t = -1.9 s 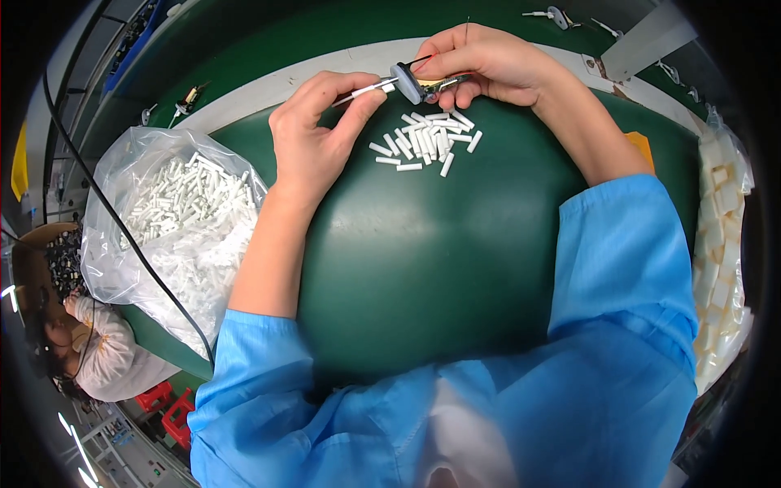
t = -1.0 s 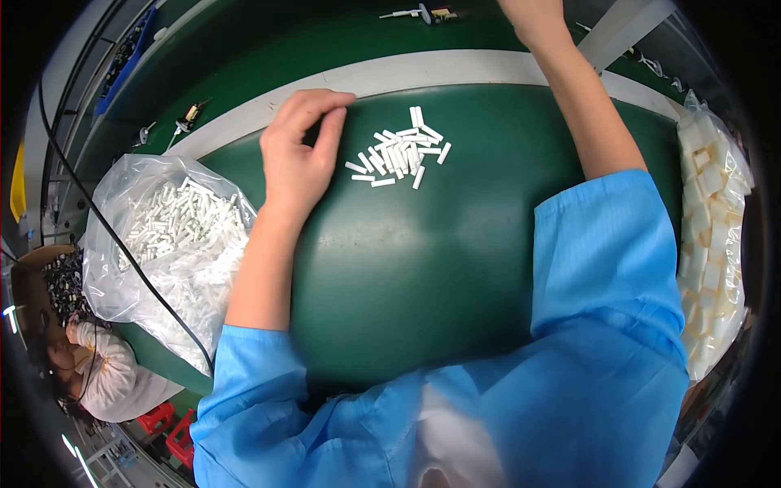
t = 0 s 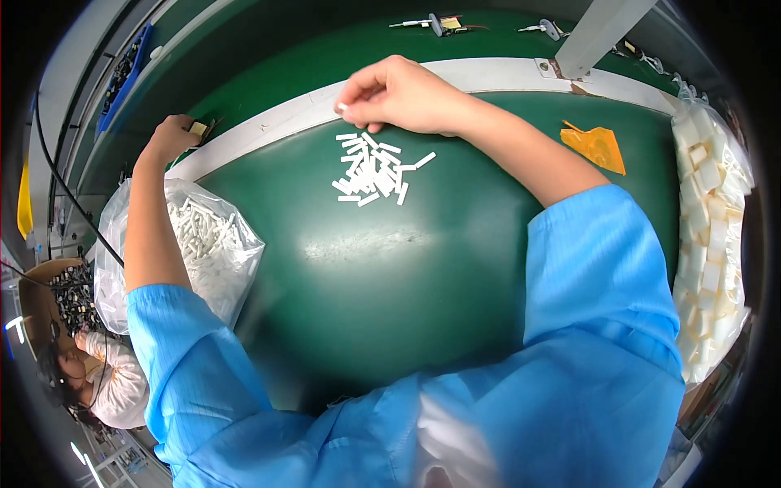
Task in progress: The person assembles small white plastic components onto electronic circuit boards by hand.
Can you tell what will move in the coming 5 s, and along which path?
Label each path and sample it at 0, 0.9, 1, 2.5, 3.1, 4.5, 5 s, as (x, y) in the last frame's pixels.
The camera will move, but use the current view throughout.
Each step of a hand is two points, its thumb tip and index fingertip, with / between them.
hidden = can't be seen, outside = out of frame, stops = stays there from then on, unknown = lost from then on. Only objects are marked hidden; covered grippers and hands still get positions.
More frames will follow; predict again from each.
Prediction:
small motor with grey disc and shaft: (199, 129) (278, 62) (279, 61) (253, 61) (325, 49) stops
small motor with grey disc and shaft: (140, 171) (140, 171) (140, 171) (140, 171) (140, 171) (260, 58) (232, 71)
small white plastic tube: (342, 107) (331, 91) (332, 90) (302, 73) (327, 68) hidden hidden
small white plastic tube: hidden hidden hidden hidden (340, 139) (328, 71) (319, 102)
left hand: (197, 134)/(195, 124) (283, 36)/(292, 35) (283, 36)/(292, 35) (261, 26)/(278, 20) (315, 38)/(297, 28) (292, 48)/(303, 40) (284, 49)/(291, 41)
right hand: (349, 121)/(346, 117) (334, 102)/(343, 102) (334, 102)/(343, 102) (336, 86)/(345, 75) (361, 135)/(356, 127) (341, 77)/(343, 77) (337, 103)/(348, 102)

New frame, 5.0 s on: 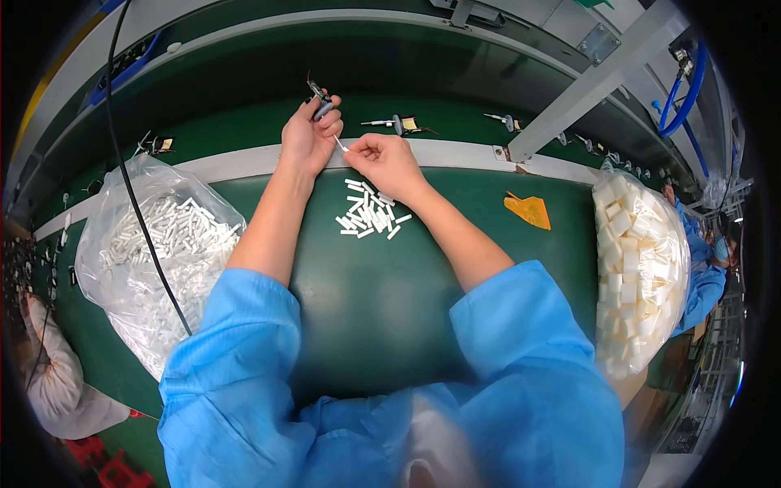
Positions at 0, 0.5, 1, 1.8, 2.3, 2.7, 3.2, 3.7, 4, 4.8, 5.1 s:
small motor with grey disc and shaft: (322, 104) (346, 107) (329, 111) (464, 132) stops
small motor with grey disc and shaft: (160, 144) (160, 144) (160, 144) (187, 137) (270, 74) (317, 104) (312, 107) (339, 105) (347, 104) (337, 108) (337, 108)
small motor with grey disc and shaft: hidden hidden hidden hidden (171, 138) (171, 138) (171, 138) (171, 138) (171, 138) (223, 83) (235, 73)
small white plastic tube: (345, 150) (363, 126) (344, 123) (312, 120) (312, 120) hidden hidden hidden hidden hidden hidden
small white plastic tube: hidden hidden hidden hidden (347, 179) (350, 142) (341, 148) (360, 120) (360, 120) (310, 110) (310, 110)
left hand: (316, 97)/(324, 93) (345, 105)/(354, 105) (335, 103)/(331, 99) (181, 127)/(182, 121) (273, 73)/(263, 75) (314, 96)/(324, 92) (308, 97)/(316, 94) (344, 99)/(350, 101) (349, 96)/(355, 97) (211, 108)/(203, 93) (231, 79)/(228, 76)
right hand: (347, 156)/(353, 157) (363, 131)/(367, 129) (358, 190)/(356, 175) (358, 188)/(358, 187) (355, 181)/(350, 177) (347, 150)/(348, 149) (343, 155)/(346, 156) (362, 128)/(361, 129) (360, 131)/(363, 126) (347, 165)/(345, 161) (337, 155)/(337, 144)

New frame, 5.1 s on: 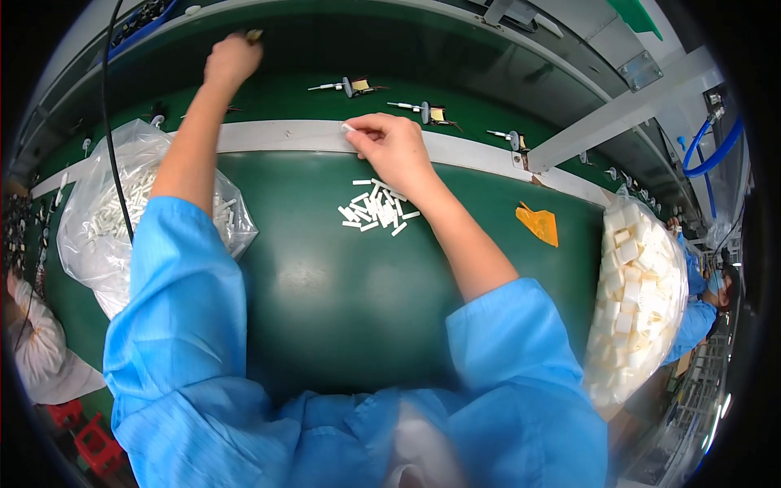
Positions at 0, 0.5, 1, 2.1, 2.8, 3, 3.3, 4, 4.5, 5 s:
small motor with grey disc and shaft: (251, 38) (329, 76) (334, 79) (355, 86) (373, 87) stops
small motor with grey disc and shaft: (172, 116) (172, 116) (172, 116) (172, 116) (300, 76) (360, 68) (330, 81) (339, 84) (365, 85) (384, 75)
small white plastic tube: (349, 128) (356, 121) (357, 123) hidden (340, 89) hidden hidden hidden hidden hidden
small white plastic tube: hidden hidden hidden hidden (349, 130) (366, 117) (361, 122) (360, 121) (382, 100) (364, 97)
left hand: (247, 45)/(245, 41) (322, 67)/(331, 66) (326, 67)/(336, 68) (358, 81)/(348, 74) (286, 75)/(292, 68) (343, 49)/(356, 49) (327, 66)/(340, 61) (331, 70)/(344, 68) (371, 74)/(368, 77) (376, 56)/(367, 55)
right hand: (349, 136)/(351, 125) (357, 127)/(358, 131) (358, 132)/(361, 134) (369, 178)/(366, 174) (355, 137)/(354, 129) (362, 124)/(363, 124) (360, 129)/(362, 131) (359, 131)/(361, 132) (381, 106)/(383, 108) (390, 142)/(392, 135)

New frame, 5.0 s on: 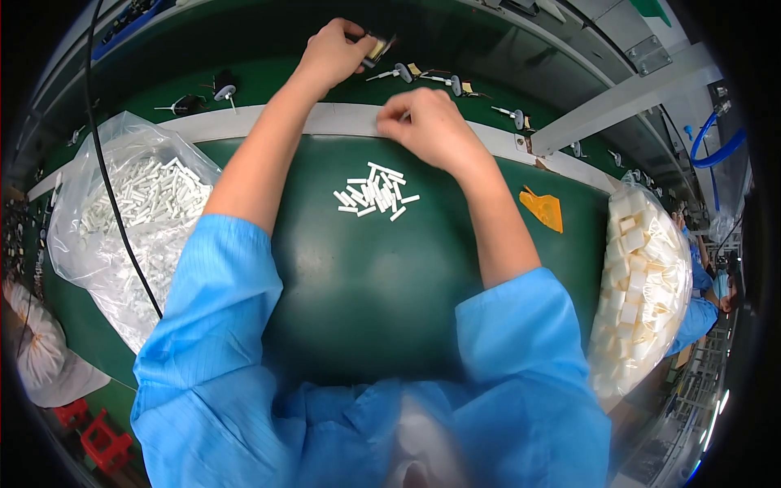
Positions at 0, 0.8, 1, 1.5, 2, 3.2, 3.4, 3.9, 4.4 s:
small motor with grey disc and shaft: (375, 50) (426, 80) stops
small motor with grey disc and shaft: (225, 89) (292, 44) (311, 34) (330, 58) (368, 61) (361, 62) stops
small motor with grey disc and shaft: (185, 105) (185, 105) (185, 105) (185, 105) (185, 105) (185, 105) (262, 82) (341, 53) (328, 60)
small white plastic tube: (357, 78) (327, 74) hidden hidden hidden hidden hidden hidden hidden
small white plastic tube: hidden hidden (347, 112) (359, 105) (377, 82) (326, 65) (326, 65) hidden hidden
left hand: (370, 36)/(361, 35) (261, 64)/(245, 56) (321, 31)/(322, 30) (326, 48)/(337, 45) (356, 49)/(369, 51) (244, 84)/(268, 64) (249, 88)/(265, 74) (331, 42)/(344, 39) (326, 49)/(336, 45)
right hand: (385, 123)/(388, 116) (377, 155)/(376, 151) (352, 125)/(351, 113) (359, 114)/(360, 114) (372, 94)/(371, 97) (398, 162)/(396, 158) (388, 161)/(386, 157) (360, 106)/(359, 102) (353, 115)/(357, 117)

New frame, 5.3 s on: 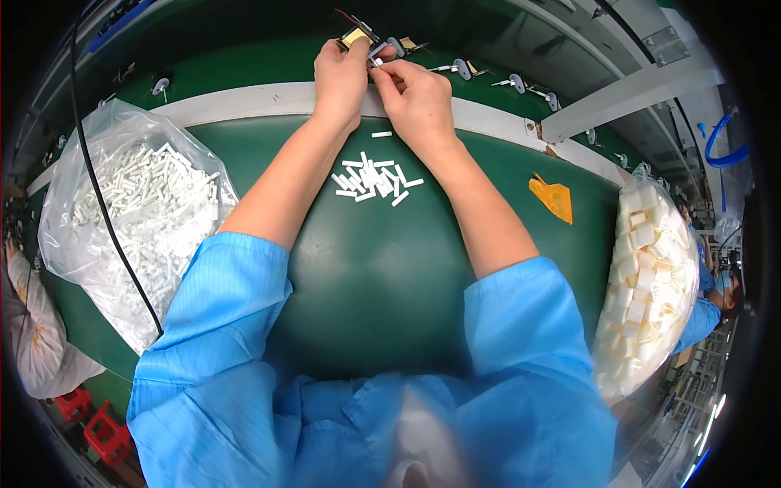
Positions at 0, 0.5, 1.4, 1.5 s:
small motor with grey disc and shaft: (362, 40) (344, 43) (361, 45) (361, 45)
small motor with grey disc and shaft: (160, 85) (160, 85) (297, 8) (312, 8)
small white plastic tube: (378, 63) (363, 57) (333, 47) (333, 47)
small white plastic tube: (381, 134) (378, 137) (353, 85) (353, 84)
left hand: (364, 38)/(370, 40) (348, 35)/(340, 29) (286, 5)/(293, 16) outside/(320, 9)
right hand: (377, 72)/(382, 68) (390, 136)/(387, 130) (348, 97)/(349, 93) (350, 95)/(350, 91)

